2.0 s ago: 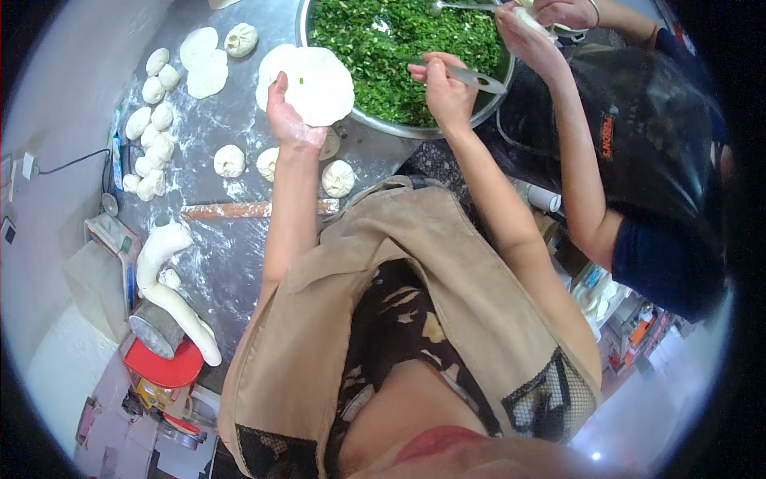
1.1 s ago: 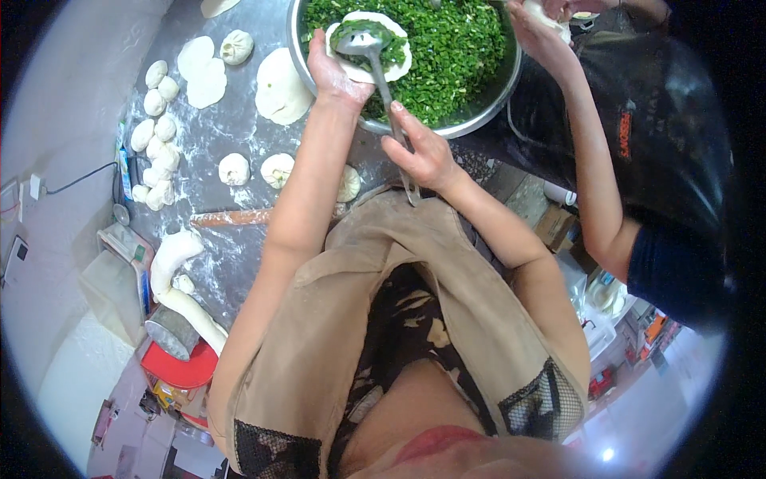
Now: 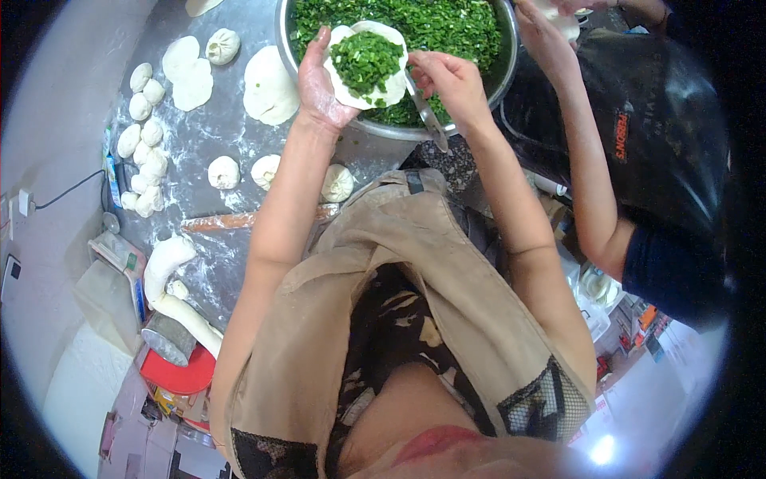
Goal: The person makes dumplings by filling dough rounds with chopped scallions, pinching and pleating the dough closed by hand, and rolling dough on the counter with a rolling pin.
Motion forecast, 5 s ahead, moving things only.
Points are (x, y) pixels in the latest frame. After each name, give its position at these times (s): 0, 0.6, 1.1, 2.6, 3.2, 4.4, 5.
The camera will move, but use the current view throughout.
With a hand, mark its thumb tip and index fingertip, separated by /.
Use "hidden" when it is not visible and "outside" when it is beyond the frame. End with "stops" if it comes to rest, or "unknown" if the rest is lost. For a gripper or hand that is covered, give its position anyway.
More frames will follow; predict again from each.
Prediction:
dough round filled and pleated into a dumpling: (366, 65) (365, 80) (366, 88) (383, 79) (380, 78) (372, 62) (379, 76)
left hand: (321, 31)/(368, 27) (357, 55)/(372, 48) (364, 68)/(376, 61) (384, 62)/(390, 49) (383, 63)/(390, 51) (371, 58)/(369, 43) (383, 72)/(385, 50)
right hand: (419, 57)/(408, 57) (407, 66)/(410, 55) (401, 71)/(403, 65) (413, 62)/(414, 54) (412, 63)/(415, 56) (396, 66)/(395, 58) (404, 70)/(408, 62)

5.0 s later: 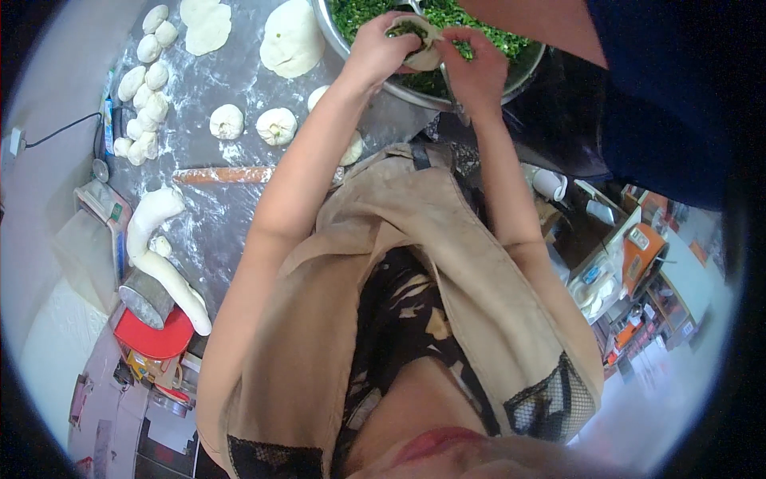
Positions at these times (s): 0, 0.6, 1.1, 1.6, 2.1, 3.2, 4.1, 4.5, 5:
dough round filled and pleated into a dumpling: (413, 42) (417, 50) (423, 40) (427, 43) (425, 59) (417, 49) (460, 49) (444, 45) (369, 66)
left hand: (418, 37)/(422, 18) (413, 41)/(423, 26) (413, 36)/(417, 14) (421, 34)/(432, 19) (420, 43)/(435, 35) (417, 36)/(419, 24) (414, 32)/(428, 1) (413, 20)/outside (357, 52)/(369, 27)
right hand: (440, 39)/(445, 33) (443, 48)/(445, 40) (441, 50)/(445, 43) (451, 46)/(456, 38) (442, 56)/(446, 48) (436, 51)/(437, 43) (486, 53)/(480, 44) (478, 49)/(471, 40) (379, 79)/(387, 65)

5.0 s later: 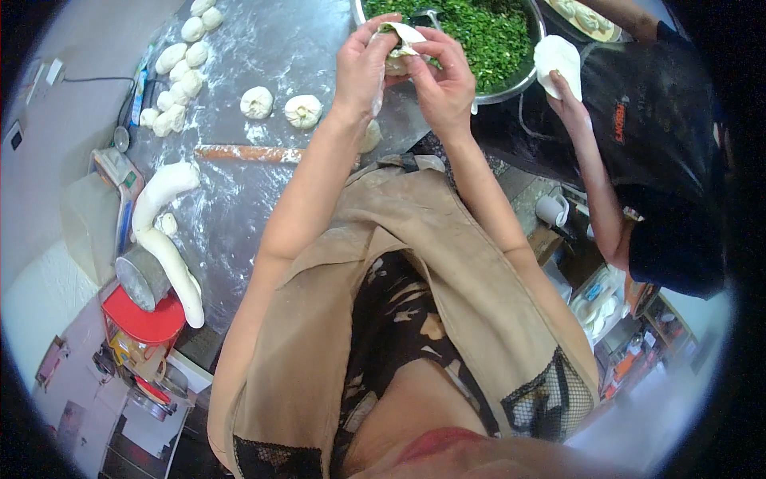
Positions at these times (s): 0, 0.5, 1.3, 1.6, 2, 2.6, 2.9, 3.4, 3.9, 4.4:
dough round filled and pleated into a dumpling: (399, 47) (394, 40) (458, 47) (447, 49) (406, 63) (389, 112) (382, 128) (366, 130) (358, 133) (340, 115)
left hand: (391, 35)/(400, 19) (386, 19)/(402, 17) (447, 26)/(444, 12) outside/(413, 4) (393, 23)/(422, 42) (387, 67)/(413, 80) (391, 80)/(416, 96) (336, 87)/(385, 99) (353, 90)/(388, 106) (298, 87)/(345, 78)
right hand: (407, 56)/(413, 46) (410, 38)/(416, 28) (483, 46)/(482, 44) (471, 47)/(471, 44) (426, 69)/(435, 56) (412, 121)/(404, 120) (396, 143)/(392, 140) (382, 142)/(381, 137) (388, 165)/(358, 127) (342, 140)/(346, 128)

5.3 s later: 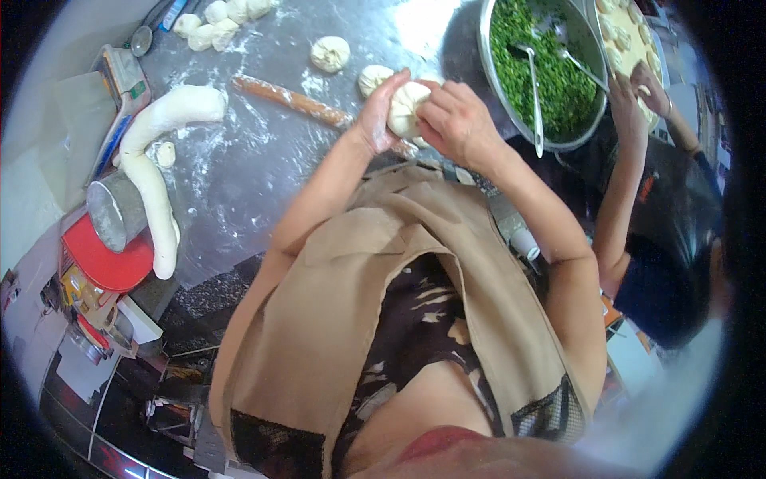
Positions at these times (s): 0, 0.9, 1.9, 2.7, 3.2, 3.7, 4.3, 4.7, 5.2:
dough round filled and pleated into a dumpling: (409, 110) outside outside outside outside stops
pleated dumpling: (329, 54) (335, 56) (388, 22) stops
pleated dumpling: (376, 81) (376, 81) (391, 65) (411, 0) stops
pleated dumpling: (429, 96) (429, 96) (422, 81) (432, 55) stops
pleated dumpling: (424, 132) (424, 132) (424, 132) (413, 88) stops
wooden rolling pin: (323, 113) (323, 113) (323, 113) (323, 113) (323, 113) (323, 113) (323, 113) (342, 102) (346, 144)
small dough scrap: (164, 153) (164, 153) (164, 153) (164, 153) (164, 153) (164, 153) (173, 157) (219, 158) (209, 115)
left hand: (403, 71)/(434, 83) (335, 69)/(349, 47) (385, 80)/(399, 59) outside (248, 208)/(232, 201) (223, 172)/(211, 158) (186, 154)/(173, 141) (235, 147)/(226, 139) (115, 194)/(115, 188)
right hand: (425, 122)/(424, 112) (352, 93)/(289, 47) (422, 96)/(427, 69) (413, 102)/(410, 73) (246, 438)/(217, 448) (139, 369)/(119, 366) (234, 159)/(215, 142) (360, 127)/(363, 112) (360, 148)/(350, 130)

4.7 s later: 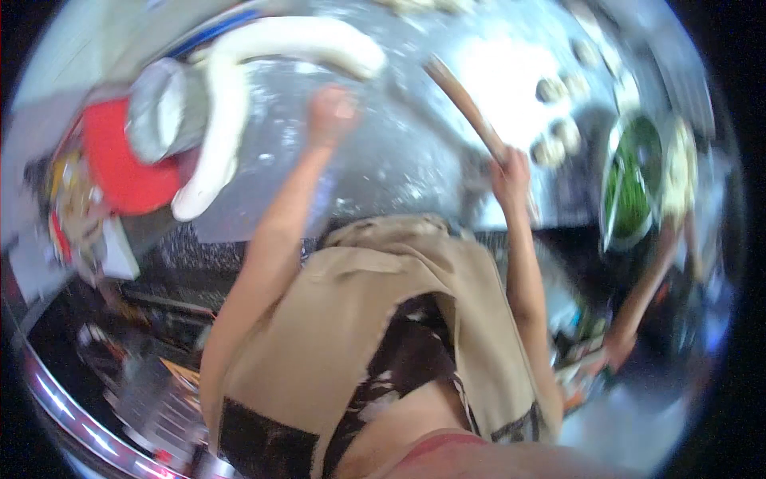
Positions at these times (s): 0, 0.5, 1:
wooden rolling pin: (483, 129) (463, 166) (441, 159)
small dough scrap: (342, 109) (398, 64) (398, 64)
left hand: (357, 107)/(354, 95) (187, 76)/(192, 69) (179, 142)/(177, 133)
right hand: (492, 161)/(502, 150) (477, 177)/(480, 158) (454, 168)/(456, 148)

